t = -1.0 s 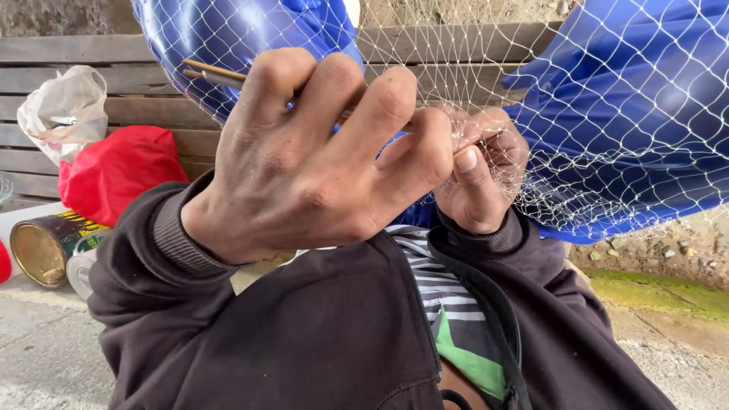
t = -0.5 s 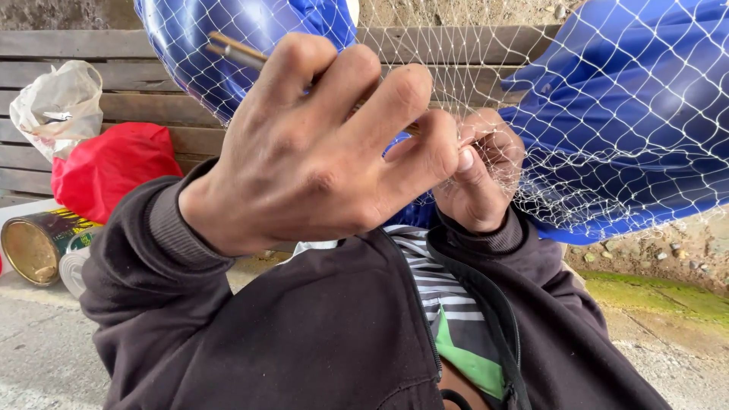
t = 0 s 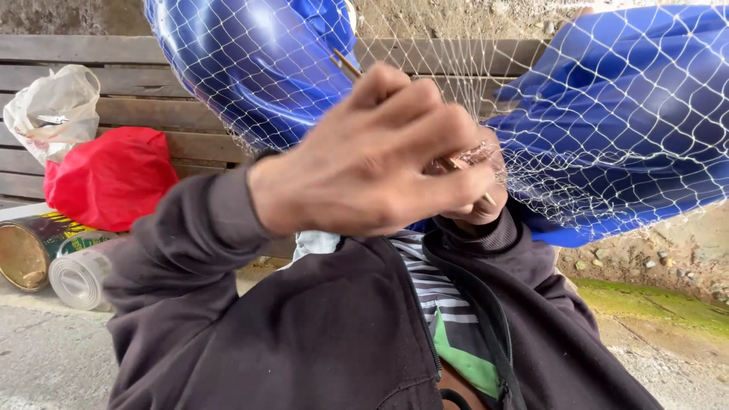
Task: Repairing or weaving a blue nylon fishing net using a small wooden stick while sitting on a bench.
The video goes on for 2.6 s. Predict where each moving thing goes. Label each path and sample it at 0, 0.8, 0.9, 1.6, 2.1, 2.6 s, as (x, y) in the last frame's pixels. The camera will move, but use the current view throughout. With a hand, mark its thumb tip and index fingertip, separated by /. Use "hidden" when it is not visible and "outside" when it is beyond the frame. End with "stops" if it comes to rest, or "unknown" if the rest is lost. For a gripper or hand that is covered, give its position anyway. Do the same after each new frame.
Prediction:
small wooden netting stick: (412, 128) (383, 251) (389, 248) (418, 237) (426, 249) (422, 256)
nylon fishing net: (484, 125) (470, 120) (467, 122) (449, 130) (466, 127) (469, 131)
left hand: (463, 157)/(469, 176) (396, 237)/(400, 231) (404, 240)/(400, 240) (407, 228)/(418, 223) (421, 239)/(435, 232) (431, 243)/(431, 241)
right hand: (451, 149)/(431, 152) (473, 132)/(473, 124) (472, 139)/(472, 129) (450, 150)/(453, 143) (472, 140)/(467, 137) (474, 144)/(473, 141)

